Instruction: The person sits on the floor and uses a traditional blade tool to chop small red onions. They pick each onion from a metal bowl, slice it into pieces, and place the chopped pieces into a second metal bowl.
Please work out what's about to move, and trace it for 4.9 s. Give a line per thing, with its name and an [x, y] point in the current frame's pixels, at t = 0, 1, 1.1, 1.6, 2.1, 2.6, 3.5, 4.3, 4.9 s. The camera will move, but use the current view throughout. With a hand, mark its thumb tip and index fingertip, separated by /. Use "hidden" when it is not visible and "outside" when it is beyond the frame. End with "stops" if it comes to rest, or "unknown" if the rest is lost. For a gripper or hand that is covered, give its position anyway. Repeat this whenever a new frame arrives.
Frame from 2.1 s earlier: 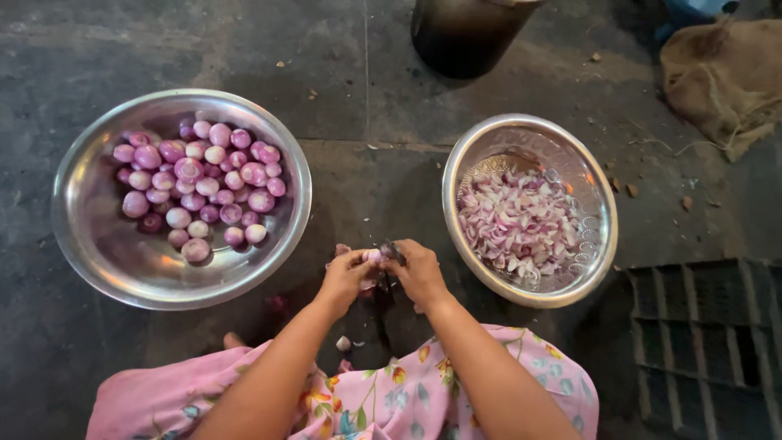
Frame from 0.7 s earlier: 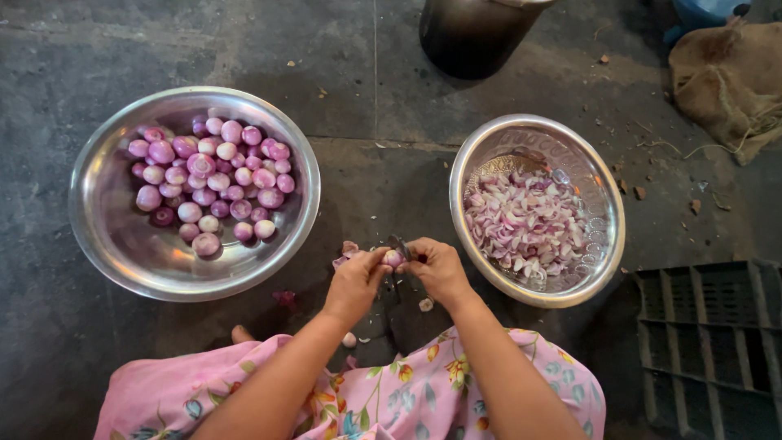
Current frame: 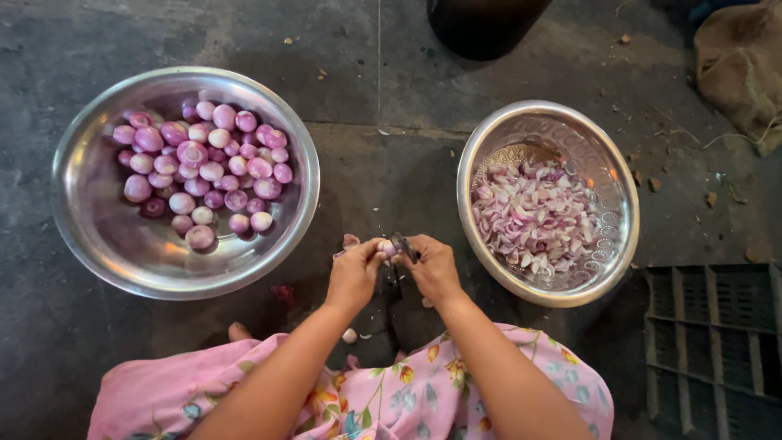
small peeled red onion: [387, 249] [386, 248] [388, 246] [404, 242] [397, 246] [387, 243] [397, 250] [387, 246] [403, 243]
left hand: [382, 254]/[386, 243] [387, 243]/[395, 252] [387, 243]/[395, 249] [398, 250]/[398, 229] [393, 253]/[391, 237] [390, 240]/[396, 239] [392, 259]/[389, 243] [385, 241]/[391, 240] [394, 250]/[400, 240]
right hand: [396, 260]/[395, 247] [396, 252]/[399, 239] [397, 251]/[400, 239] [408, 257]/[403, 242] [406, 255]/[402, 244] [401, 246]/[404, 230] [403, 262]/[399, 249] [393, 252]/[399, 231] [403, 258]/[401, 242]

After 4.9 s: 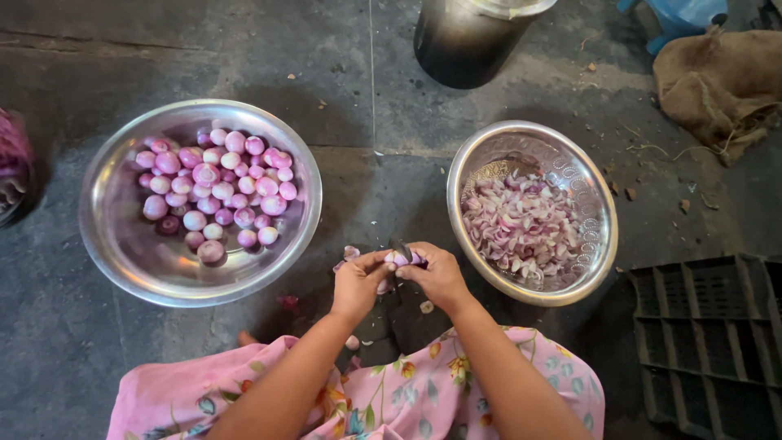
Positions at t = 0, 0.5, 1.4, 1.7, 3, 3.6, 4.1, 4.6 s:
small peeled red onion: [400, 258] [393, 263] [399, 259] [395, 262] [374, 263] [398, 256] [392, 256] [385, 258]
left hand: [392, 265]/[397, 256] [385, 268]/[385, 257] [393, 264]/[394, 256] [387, 267]/[389, 259] [366, 263]/[367, 261] [392, 264]/[393, 255] [386, 264]/[386, 258] [385, 262]/[386, 257]
right hand: [401, 271]/[398, 257] [395, 275]/[395, 263] [403, 271]/[398, 255] [400, 273]/[397, 258] [373, 272]/[378, 258] [405, 265]/[402, 254] [396, 265]/[393, 257] [399, 258]/[395, 253]

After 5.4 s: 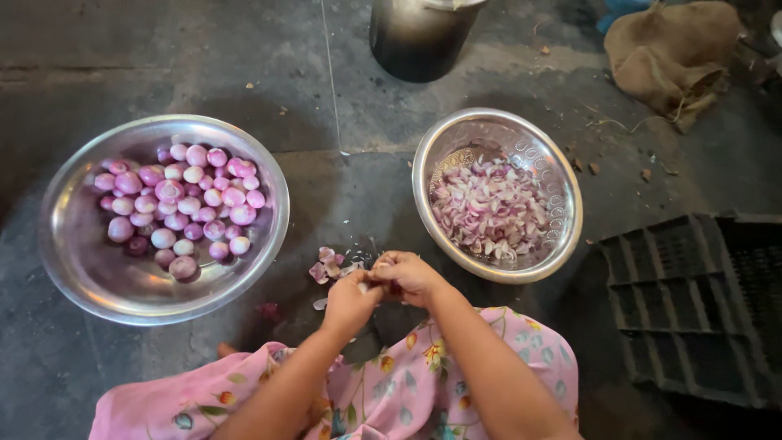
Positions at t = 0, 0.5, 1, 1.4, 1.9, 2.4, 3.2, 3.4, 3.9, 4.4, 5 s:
small peeled red onion: hidden [370, 275] [369, 263] [362, 256] [358, 260] [363, 256] [356, 257] [359, 260] [366, 252] [362, 258] [361, 257]
left hand: [380, 290]/[377, 283] [372, 280]/[367, 269] [369, 272]/[363, 256] [361, 265]/[357, 246] [356, 263]/[352, 254] [361, 256]/[362, 245] [360, 261]/[356, 249] [357, 255]/[362, 253] [370, 261]/[367, 243] [364, 266]/[361, 253] [359, 252]/[366, 252]
right hand: [376, 273]/[378, 272] [463, 217]/[480, 192] [388, 273]/[383, 261] [375, 269]/[371, 260] [368, 266]/[367, 260] [372, 263]/[372, 258] [369, 264]/[368, 255] [367, 263]/[368, 251] [378, 268]/[374, 254] [373, 266]/[371, 256] [365, 262]/[368, 248]

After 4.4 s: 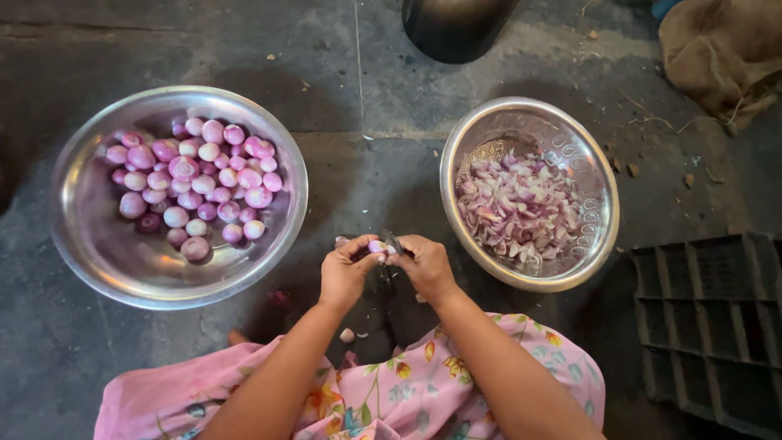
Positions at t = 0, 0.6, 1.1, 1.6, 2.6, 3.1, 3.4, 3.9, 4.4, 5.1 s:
left hand: [380, 255]/[377, 241] [376, 240]/[383, 240] [383, 255]/[383, 233] [381, 253]/[380, 238] [387, 255]/[387, 235] [379, 252]/[380, 245] [380, 236]/[387, 245] [387, 253]/[384, 236] [383, 254]/[384, 245] [383, 228]/[390, 238]

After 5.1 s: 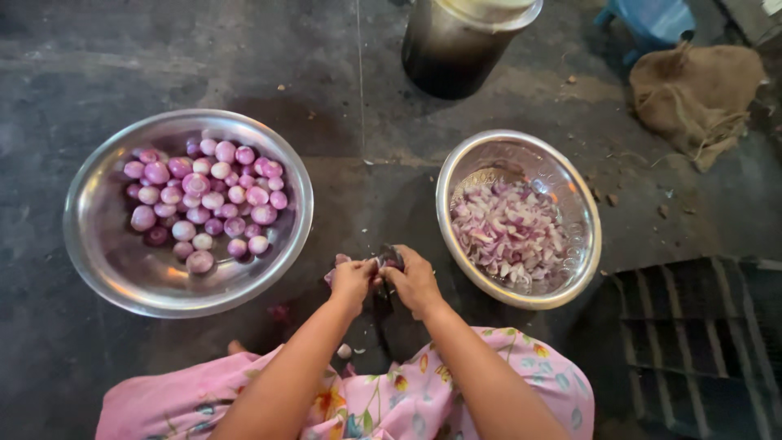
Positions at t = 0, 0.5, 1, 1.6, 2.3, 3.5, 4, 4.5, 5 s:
left hand: [379, 250]/[385, 260] [382, 269]/[382, 257] [382, 275]/[379, 262] [376, 258]/[382, 267] [381, 256]/[386, 263] [382, 270]/[379, 261] [374, 263]/[378, 266] [381, 271]/[379, 259] [380, 272]/[379, 258]

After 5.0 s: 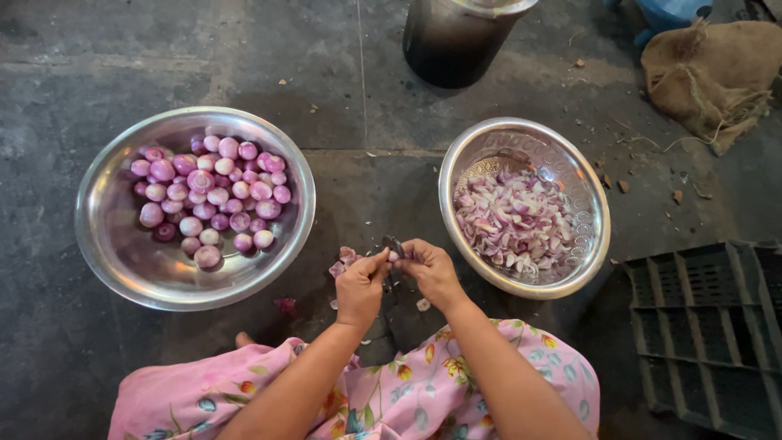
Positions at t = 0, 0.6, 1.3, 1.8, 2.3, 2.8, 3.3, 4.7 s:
left hand: [386, 264]/[385, 250] [384, 259]/[383, 252] [384, 267]/[385, 268] [392, 280]/[395, 270] outside outside [481, 427]/[502, 416] [291, 233]/[273, 231]
right hand: [398, 262]/[395, 257] [395, 259]/[394, 257] [386, 263]/[387, 270] [396, 276]/[399, 271] [502, 209]/[516, 187] [502, 212]/[522, 198] [501, 225]/[535, 210] [459, 241]/[462, 225]

